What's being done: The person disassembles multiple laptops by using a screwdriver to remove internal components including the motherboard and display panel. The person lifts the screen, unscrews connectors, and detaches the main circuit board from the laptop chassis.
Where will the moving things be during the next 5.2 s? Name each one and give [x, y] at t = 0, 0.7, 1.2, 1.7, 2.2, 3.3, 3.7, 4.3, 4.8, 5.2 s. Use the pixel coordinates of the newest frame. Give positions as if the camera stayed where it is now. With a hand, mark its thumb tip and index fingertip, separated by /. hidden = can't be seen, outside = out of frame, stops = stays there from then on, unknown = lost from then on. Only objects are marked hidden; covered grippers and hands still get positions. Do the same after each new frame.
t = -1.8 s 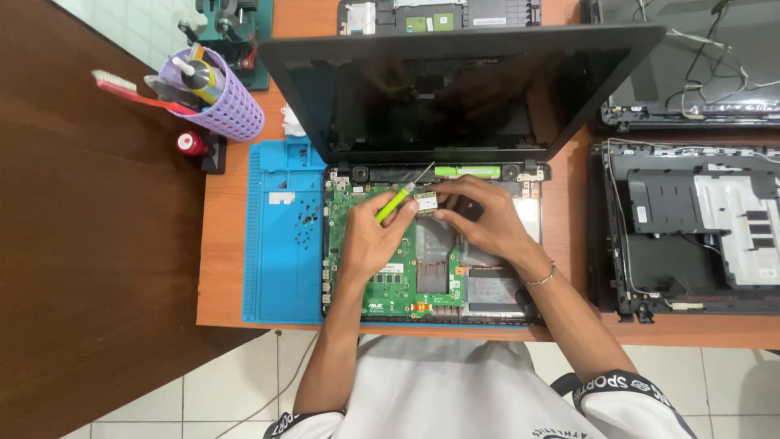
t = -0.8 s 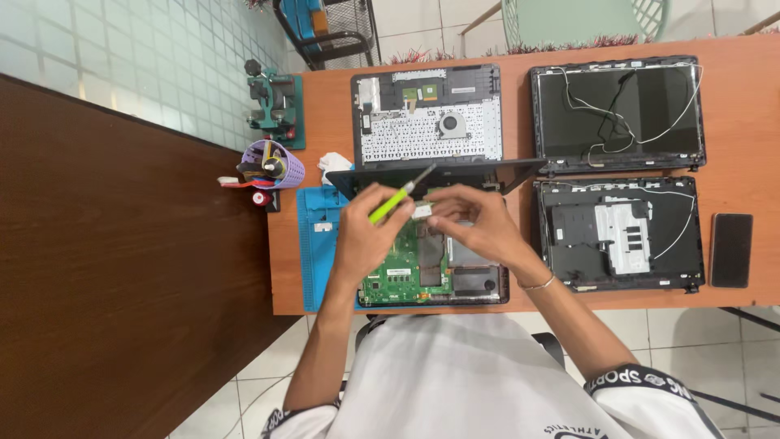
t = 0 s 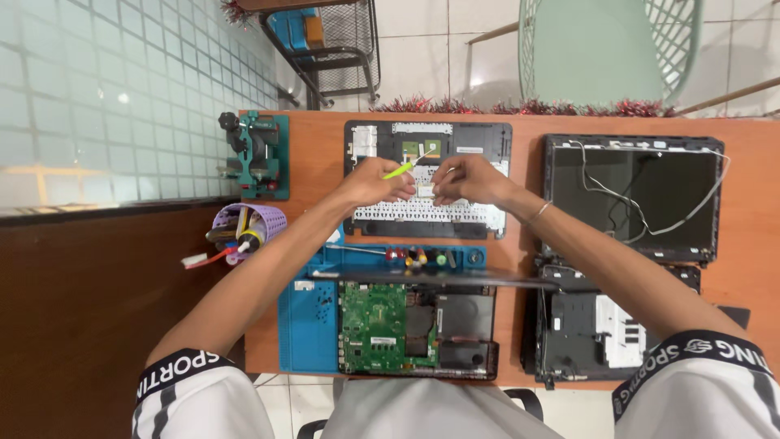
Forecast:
lime-green screwdriver: [403, 168] [397, 168] [397, 168] [388, 163] [344, 235] [344, 305] [337, 313] [327, 314] stops
left hand: [407, 176]/[411, 181] [400, 175]/[404, 184] [400, 175]/[405, 184] [389, 174]/[392, 183] [347, 241]/[344, 233] [342, 314]/[344, 307] [334, 323]/[341, 310] [323, 322]/[333, 310] stops
right hand: [440, 190]/[435, 184] [426, 187]/[426, 179] [430, 193]/[428, 183] [446, 189]/[444, 178] [505, 226]/[507, 215] [434, 322]/[435, 310] [415, 337]/[417, 314] [417, 333]/[412, 309] [415, 337]/[410, 316] [415, 358]/[415, 354]

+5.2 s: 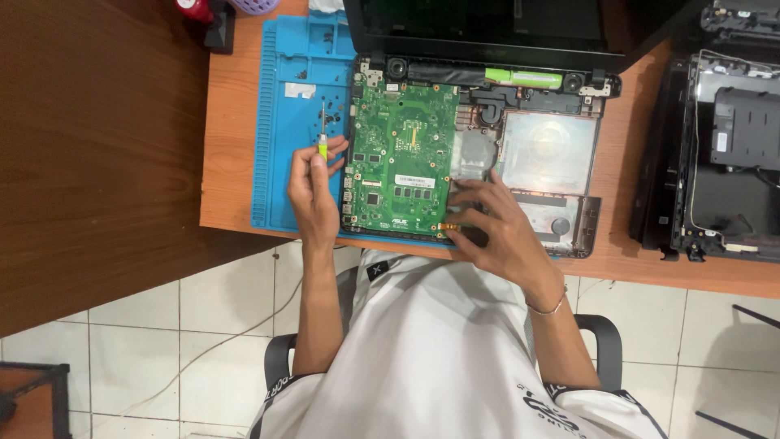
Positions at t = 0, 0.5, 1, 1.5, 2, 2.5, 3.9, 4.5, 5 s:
lime-green screwdriver: [323, 146] [323, 147] [323, 147] [324, 147] [323, 147] [324, 146] [364, 165] [428, 194] [415, 188]
L-shaped green circuit board: [472, 224] [473, 228] [472, 227] [473, 229] [472, 230] [476, 225] [493, 217] [498, 218] [492, 209]
left hand: [316, 155]/[333, 147] [315, 155]/[332, 147] [316, 155]/[332, 147] [317, 155]/[333, 147] [317, 156]/[333, 148] [317, 155]/[332, 146] [359, 173]/[367, 182] [458, 211]/[456, 204] [446, 203]/[421, 212]
right hand: [449, 236]/[450, 227] [446, 236]/[450, 229] [448, 236]/[449, 229] [448, 237]/[450, 230] [450, 239]/[451, 230] [465, 239]/[463, 220] [481, 230]/[485, 212] [502, 220]/[513, 184] [514, 211]/[518, 177]

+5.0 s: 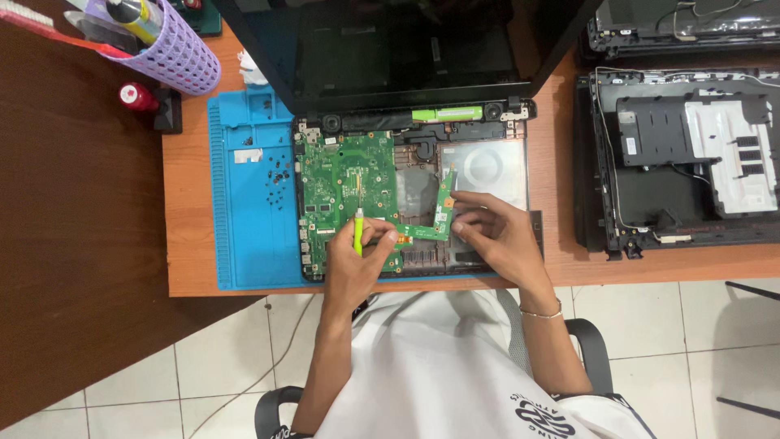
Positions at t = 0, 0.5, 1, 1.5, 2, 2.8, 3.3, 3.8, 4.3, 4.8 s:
lime-green screwdriver: [360, 224] [342, 197] [246, 140] [140, 16] outside [319, 14] [316, 14] [310, 1] hidden hidden
L-shaped green circuit board: [439, 229] [432, 221] [419, 199] [402, 132] outside [388, 26] [389, 22] stops
left hand: [391, 233]/[369, 246] [378, 207]/[367, 215] [322, 140]/[312, 160] [247, 5]/[223, 55] outside [329, 24]/[328, 29] [331, 23]/[331, 34] [328, 0]/[331, 22] outside/[289, 26] outside
right hand: [455, 228]/[453, 196] [455, 198]/[454, 157] [503, 160]/[513, 130] [551, 35]/[528, 19] outside outside outside outside [451, 14]/outside outside

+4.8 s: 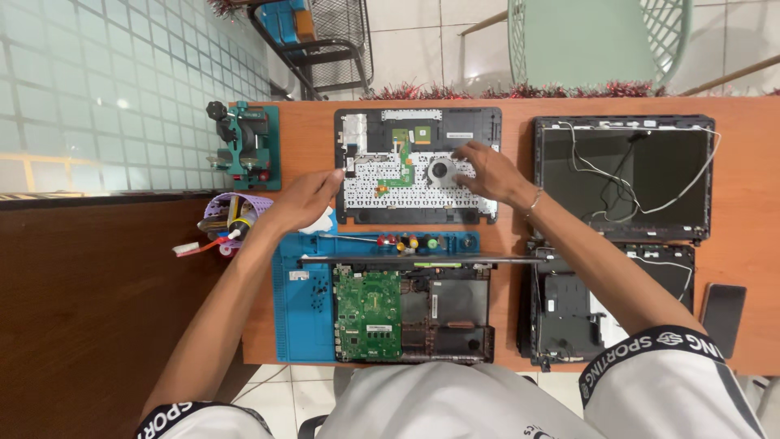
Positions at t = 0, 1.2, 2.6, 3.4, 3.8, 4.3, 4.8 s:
lime-green screwdriver: hidden [314, 293] [449, 277] hidden hidden hidden hidden
black ASUS laptop with exposed motherboard: [413, 287] [425, 297] [428, 310] [417, 309] [417, 309] [424, 311] [424, 311]
left hand: [342, 173]/[334, 191] [303, 318]/[309, 281] [431, 281]/[438, 271] [455, 239]/[457, 235] [457, 242]/[457, 243] [383, 312]/[376, 305] [348, 349]/[343, 324]
right hand: [456, 180]/[458, 157] [557, 281]/[563, 261] [507, 305]/[508, 283] [477, 258]/[478, 240] [486, 261]/[484, 244] [521, 309]/[512, 295] [520, 330]/[522, 304]

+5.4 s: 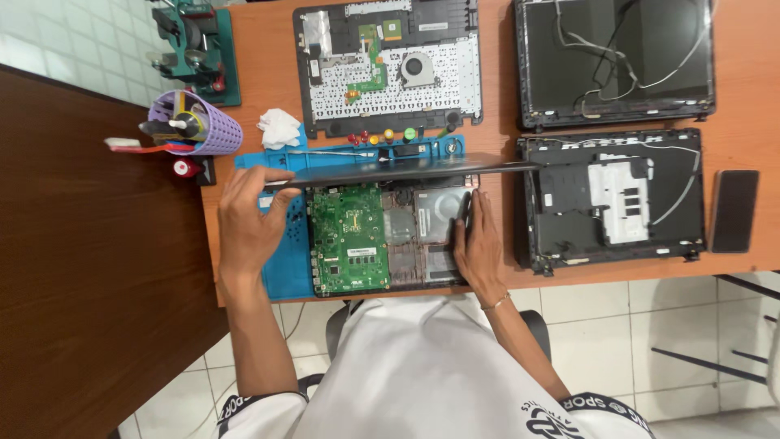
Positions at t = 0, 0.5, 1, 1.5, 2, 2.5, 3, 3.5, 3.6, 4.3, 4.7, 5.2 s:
black ASUS laptop with exposed motherboard: [392, 201] [392, 182] stops
thin black cable: hidden hidden hidden hidden hidden hidden hidden hidden hidden [419, 180] [434, 177] [442, 182]
left hand: [303, 187]/[286, 177] [300, 142]/[280, 144] [301, 115]/[269, 109] [340, 185]/[337, 184] [394, 196]/[392, 187] [392, 200]/[389, 187] [392, 200]/[390, 196] [393, 197]/[392, 195] [393, 202]/[392, 200] [394, 178]/[392, 176] [404, 178]/[403, 177] [421, 172]/[420, 171]
right hand: [461, 219]/[477, 192] [449, 216]/[467, 189] [445, 218]/[459, 193] [442, 216]/[450, 189] [432, 212]/[438, 185] stops

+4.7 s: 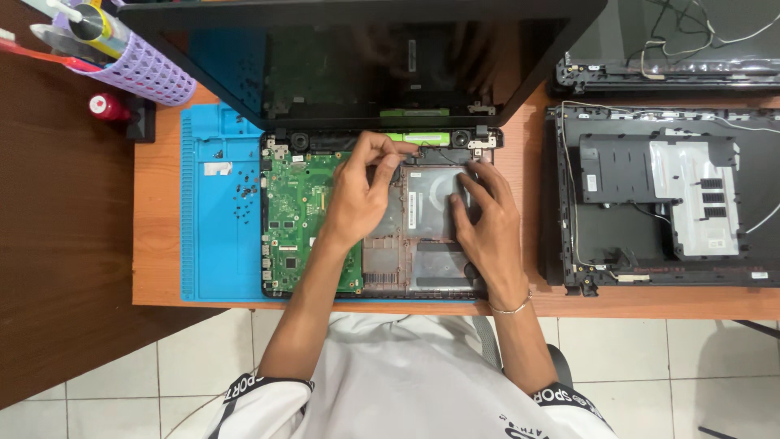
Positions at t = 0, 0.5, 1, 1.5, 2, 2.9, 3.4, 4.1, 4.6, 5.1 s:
black ASUS laptop with exposed motherboard: [380, 146] [380, 146] [380, 146] [380, 146] [380, 146] [380, 146] [373, 141] [381, 179] stops
thin black cable: [439, 156] [449, 163] [453, 167] [445, 170] [445, 156] outside hidden hidden hidden hidden
left hand: [395, 155]/[393, 154] [420, 146]/[419, 147] [431, 173]/[427, 160] [431, 196]/[420, 169] [389, 161]/[380, 163] outside outside [444, 79]/[463, 39] [435, 82]/[436, 92] [416, 44]/[428, 28]
right hand: [455, 198]/[462, 178] [472, 193]/[474, 176] [470, 194]/[479, 168] [469, 192]/[479, 165] [496, 169]/[497, 178] outside [528, 55]/[514, 37] [503, 107]/[499, 75] [486, 139]/[457, 125] [502, 105]/[485, 93]

